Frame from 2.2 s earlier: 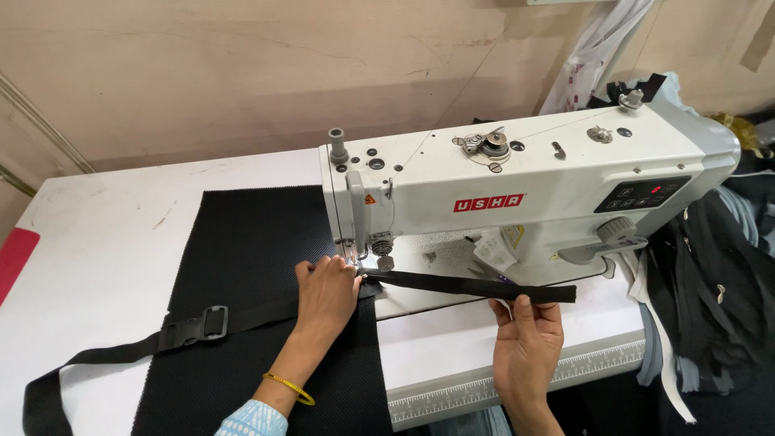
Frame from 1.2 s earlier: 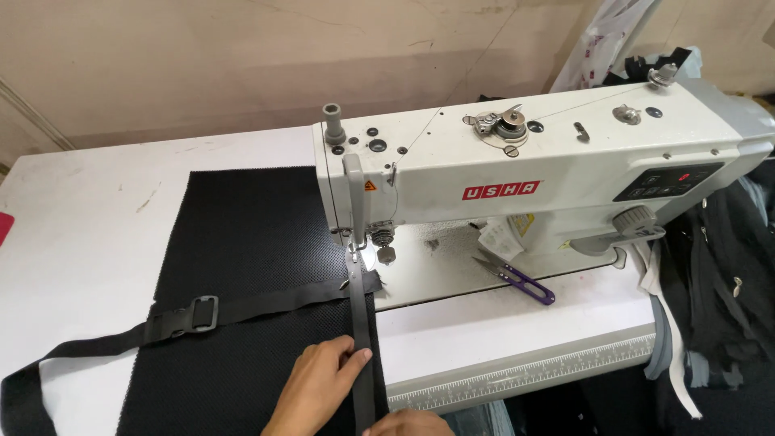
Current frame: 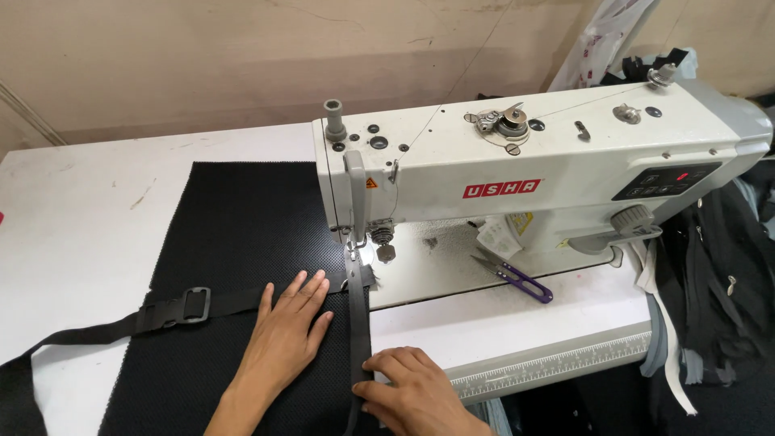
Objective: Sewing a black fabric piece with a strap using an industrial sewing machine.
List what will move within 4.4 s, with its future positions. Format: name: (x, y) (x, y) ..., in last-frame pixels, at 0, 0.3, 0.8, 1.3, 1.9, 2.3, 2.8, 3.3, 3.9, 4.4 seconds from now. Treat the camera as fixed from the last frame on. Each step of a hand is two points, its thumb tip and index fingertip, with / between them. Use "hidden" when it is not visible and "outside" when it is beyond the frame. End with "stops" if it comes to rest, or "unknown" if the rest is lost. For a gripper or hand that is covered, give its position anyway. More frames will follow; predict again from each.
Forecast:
black mesh panel with buckle strap: (248, 298) (249, 292) (250, 301) (251, 313) (255, 305) (250, 293) (252, 272) (252, 273) (249, 270) (250, 262)
black binding tape strip: (360, 339) (353, 338) (359, 336) (373, 338) (366, 335) (363, 324) (360, 305) stops
left hand: (329, 315)/(324, 280) (326, 314)/(324, 276) (335, 319)/(329, 278) (336, 316)/(323, 280) (334, 319)/(325, 282) (332, 306)/(322, 268) (331, 283)/(319, 248) (356, 318)/(353, 282) (354, 321)/(352, 284) (353, 310)/(349, 276)
right hand: (371, 410)/(358, 390) (358, 420)/(365, 409) (363, 408)/(372, 409) (393, 400)/(396, 398) (380, 411)/(379, 410) (378, 395)/(377, 389) (374, 374)/(372, 365) (376, 391)/(369, 377) (378, 406)/(368, 393) (380, 399)/(369, 383)

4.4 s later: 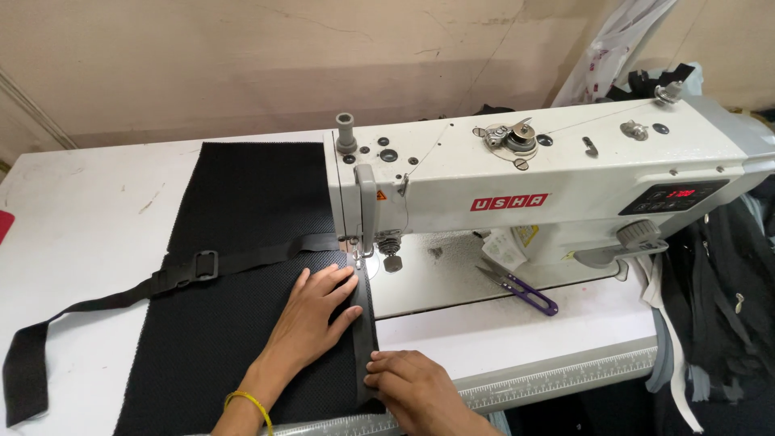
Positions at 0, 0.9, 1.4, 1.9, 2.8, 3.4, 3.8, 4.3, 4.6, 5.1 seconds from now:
black mesh panel with buckle strap: (258, 262) (260, 262) (259, 253) (261, 230) (256, 212) (283, 197) (226, 225) (235, 267) stops
black binding tape strip: (363, 303) (367, 307) (366, 292) (369, 282) (364, 267) (357, 280) (331, 242) (318, 254) stops
left hand: (357, 313)/(355, 279) (371, 367)/(360, 322) (373, 355)/(359, 306) (368, 314)/(355, 266) (363, 276)/(352, 238) (363, 258)/(366, 250) (323, 282)/(312, 249) outside outside outside
right hand: (383, 402)/(372, 385) (397, 420)/(385, 403) (415, 396)/(382, 371) (409, 344)/(380, 328) (384, 316)/(371, 292) (346, 331)/(365, 270) (350, 335)/(355, 291) (355, 404)/(343, 368) (374, 394)/(367, 367) (388, 362)/(388, 347)

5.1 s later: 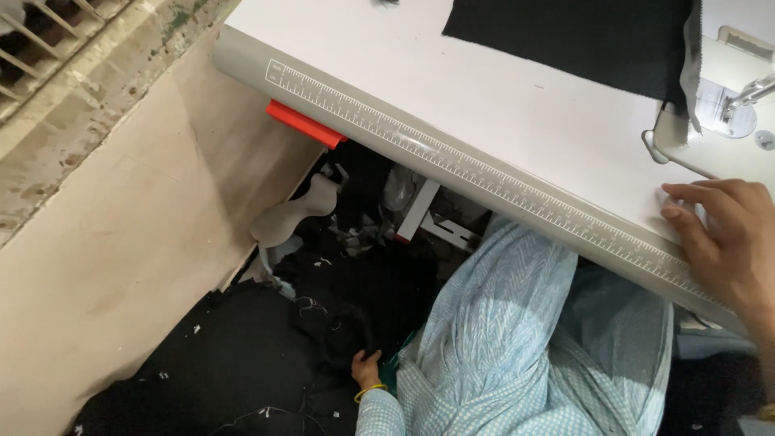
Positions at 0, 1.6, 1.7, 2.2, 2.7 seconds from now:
left hand: (377, 347)/(365, 357) (380, 431)/(377, 430) (377, 407)/(374, 407) (375, 341)/(367, 339) (378, 342)/(368, 342)
right hand: (670, 209)/(677, 196) (652, 207)/(654, 189) (653, 207)/(655, 189) (679, 197)/(683, 180) (698, 199)/(694, 189)

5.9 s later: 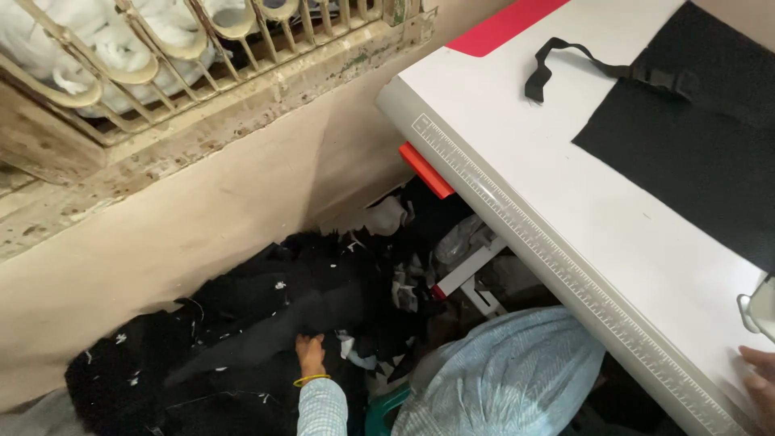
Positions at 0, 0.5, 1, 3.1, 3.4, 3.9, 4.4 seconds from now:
left hand: (325, 333)/(306, 324) (349, 300)/(345, 276) (353, 298)/(355, 287) (349, 311)/(354, 299) (349, 315)/(357, 295) (354, 317)/(360, 291) (354, 308)/(357, 291)

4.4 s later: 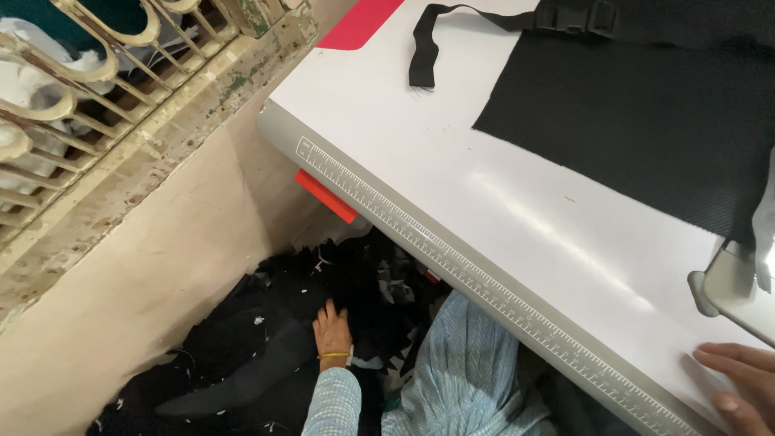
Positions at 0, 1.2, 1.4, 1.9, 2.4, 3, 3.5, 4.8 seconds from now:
black mesh panel with buckle strap: (648, 79) (648, 79) (648, 79) (648, 79) (648, 79) (648, 79) (648, 79) (732, 14)
plain black fabric panel: hidden (338, 361) (335, 368) (348, 386) (535, 374) outside outside hidden
left hand: (342, 326)/(342, 308) (319, 360)/(327, 346) (319, 361)/(324, 344) (313, 329)/(302, 293) (329, 305)/(305, 280) (432, 412)/(438, 364) (430, 342)/(435, 336) (691, 173)/(700, 143)
right hand: (722, 390)/(708, 358) (342, 374)/(343, 333) (344, 368)/(344, 362) (363, 385)/(364, 380) outside/(564, 427) outside/(556, 423) outside unknown

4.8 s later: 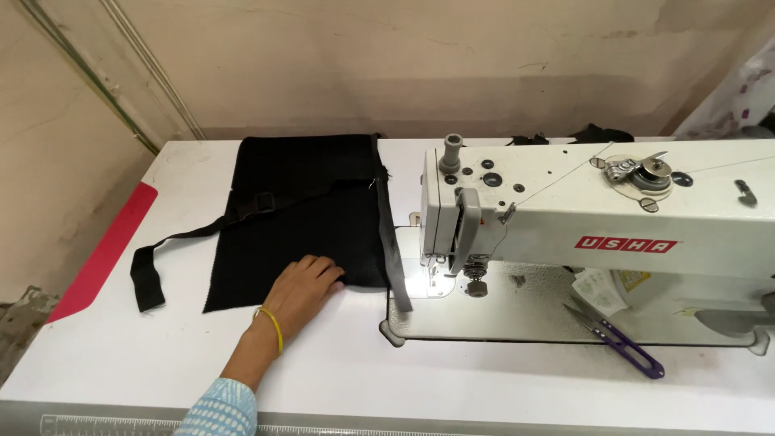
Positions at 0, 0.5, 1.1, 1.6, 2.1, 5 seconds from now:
black mesh panel with buckle strap: (303, 212) (301, 235) (311, 289) (309, 389) (292, 404) hidden
black binding tape strip: (389, 230) (392, 225) (407, 242) (363, 302) (351, 310) (401, 269)
plain black fabric panel: hidden hidden (602, 432) hidden hidden (290, 370)
left hand: (342, 294)/(339, 274) (349, 264)/(346, 283) (350, 303)/(342, 289) (198, 323)/(205, 304) (133, 323)/(134, 315) (395, 384)/(400, 387)

